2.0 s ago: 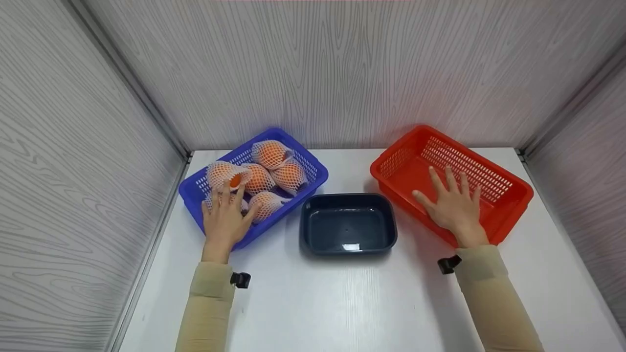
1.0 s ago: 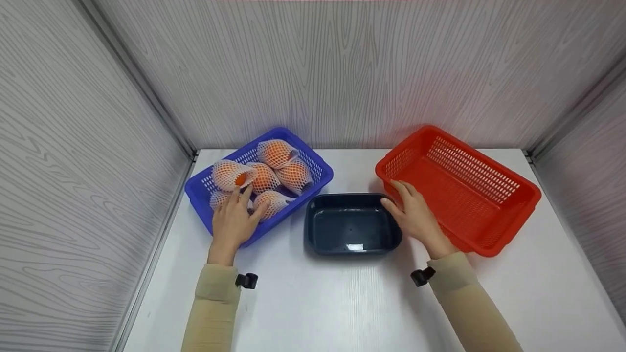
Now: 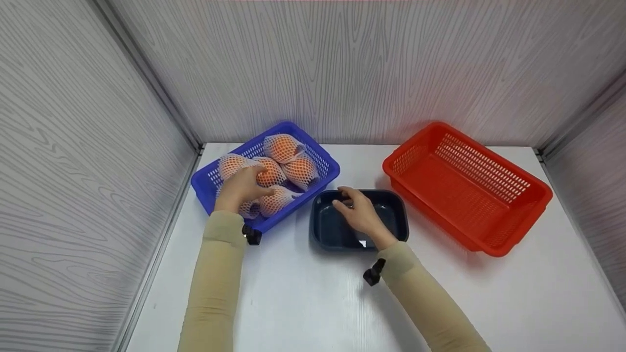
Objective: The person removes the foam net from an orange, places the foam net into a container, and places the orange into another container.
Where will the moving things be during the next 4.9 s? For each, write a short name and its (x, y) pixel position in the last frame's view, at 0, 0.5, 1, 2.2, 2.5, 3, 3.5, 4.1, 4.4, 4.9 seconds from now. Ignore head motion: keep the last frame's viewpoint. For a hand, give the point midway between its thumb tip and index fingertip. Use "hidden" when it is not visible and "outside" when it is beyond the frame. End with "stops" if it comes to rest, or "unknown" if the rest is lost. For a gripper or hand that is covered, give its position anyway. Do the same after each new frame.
orange: (275, 200) (275, 200) (275, 200) (274, 198) (273, 188) (289, 184) (317, 200) (343, 226) (349, 249) (348, 281)
white foam net: (277, 199) (277, 199) (277, 199) (278, 197) (276, 186) (292, 182) (318, 198) (344, 222) (350, 246) (348, 279)
left hand: (267, 175) (275, 185) (277, 191) (276, 191) (274, 180) (286, 173) (313, 190) (338, 221) (342, 245) (342, 277)
right hand: (331, 190) (318, 187) (313, 189) (311, 192) (312, 191) (324, 182) (334, 198) (349, 222) (354, 245) (351, 272)

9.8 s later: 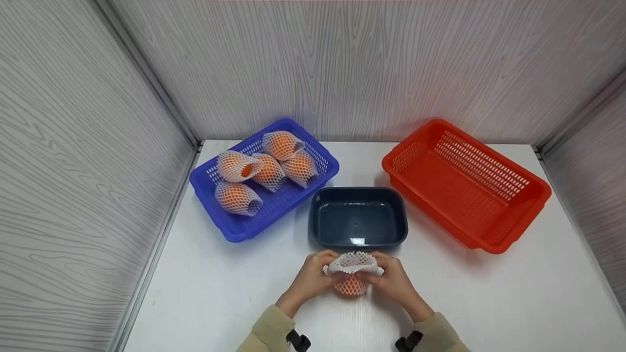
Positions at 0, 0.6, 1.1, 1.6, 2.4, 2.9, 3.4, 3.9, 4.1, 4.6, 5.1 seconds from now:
orange: (350, 281) (350, 282) (350, 282) (350, 282) (350, 281) (350, 282) (350, 282) (357, 273) (363, 267) (393, 233) (422, 202)
white foam net: (352, 272) (350, 264) (340, 237) (337, 216) (341, 216) (344, 216) (338, 220) stops
left hand: (343, 266) (338, 261) (331, 238) (327, 211) (334, 203) (335, 208) (332, 224) (335, 218) (335, 216) (346, 221) (368, 218)
right hand: (352, 265) (349, 266) (347, 271) (346, 276) (346, 275) (345, 276) (346, 275) (353, 266) (360, 259) (390, 226) (420, 194)

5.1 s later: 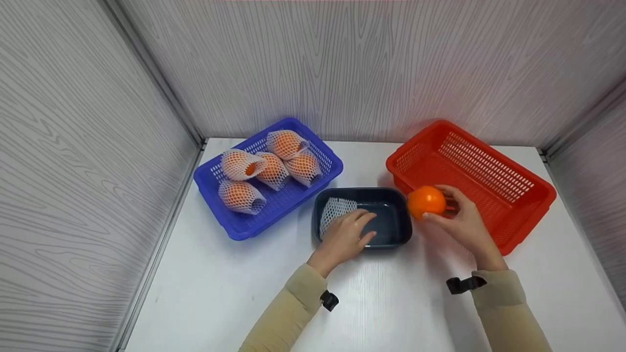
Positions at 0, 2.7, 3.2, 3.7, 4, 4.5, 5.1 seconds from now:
orange: (426, 203) (483, 195) stops
left hand: (371, 218) (402, 226) (399, 227) (374, 214) (348, 207) (319, 198) (275, 178)
right hand: (424, 195) (475, 180) (484, 177) (479, 156) (457, 154) (416, 170) (370, 190)

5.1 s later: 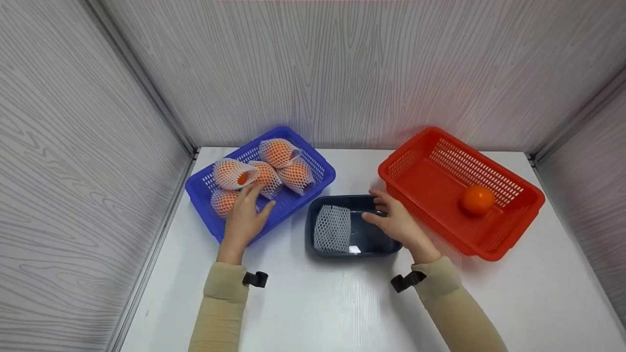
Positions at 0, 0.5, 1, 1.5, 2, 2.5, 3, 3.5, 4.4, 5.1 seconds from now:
orange: (232, 174) (232, 174) (234, 174) (235, 174) (233, 177) (233, 180) (232, 179) (237, 173) (301, 209) (335, 239)
white foam net: (233, 173) (233, 173) (236, 173) (238, 173) (240, 175) (238, 178) (237, 177) (242, 169) (302, 206) (335, 236)
left hand: (267, 187) (237, 179) (237, 174) (234, 175) (232, 173) (231, 174) (229, 171) (237, 166) (297, 205) (329, 238)
right hand: (362, 198) (330, 206) (309, 213) (296, 212) (289, 217) (290, 219) (290, 219) (296, 210) (327, 211) (342, 232)

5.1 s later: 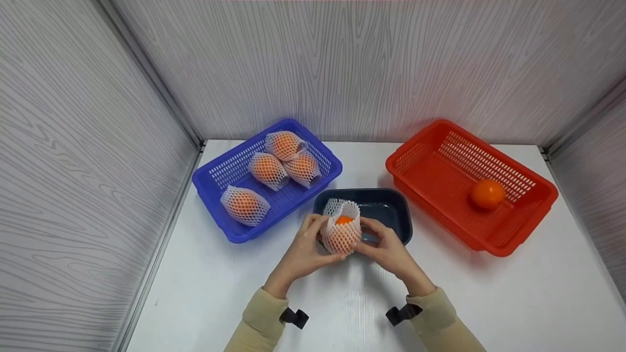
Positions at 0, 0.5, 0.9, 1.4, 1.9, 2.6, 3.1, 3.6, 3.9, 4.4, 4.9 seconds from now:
orange: (341, 233) (353, 259) (358, 272) (359, 276) (358, 278) (357, 282) stops
white foam net: (341, 230) (354, 256) (358, 270) (359, 275) stops
left hand: (336, 231) (341, 252) (344, 265) stops
right hand: (348, 226) (358, 251) (361, 263) (361, 267) stops

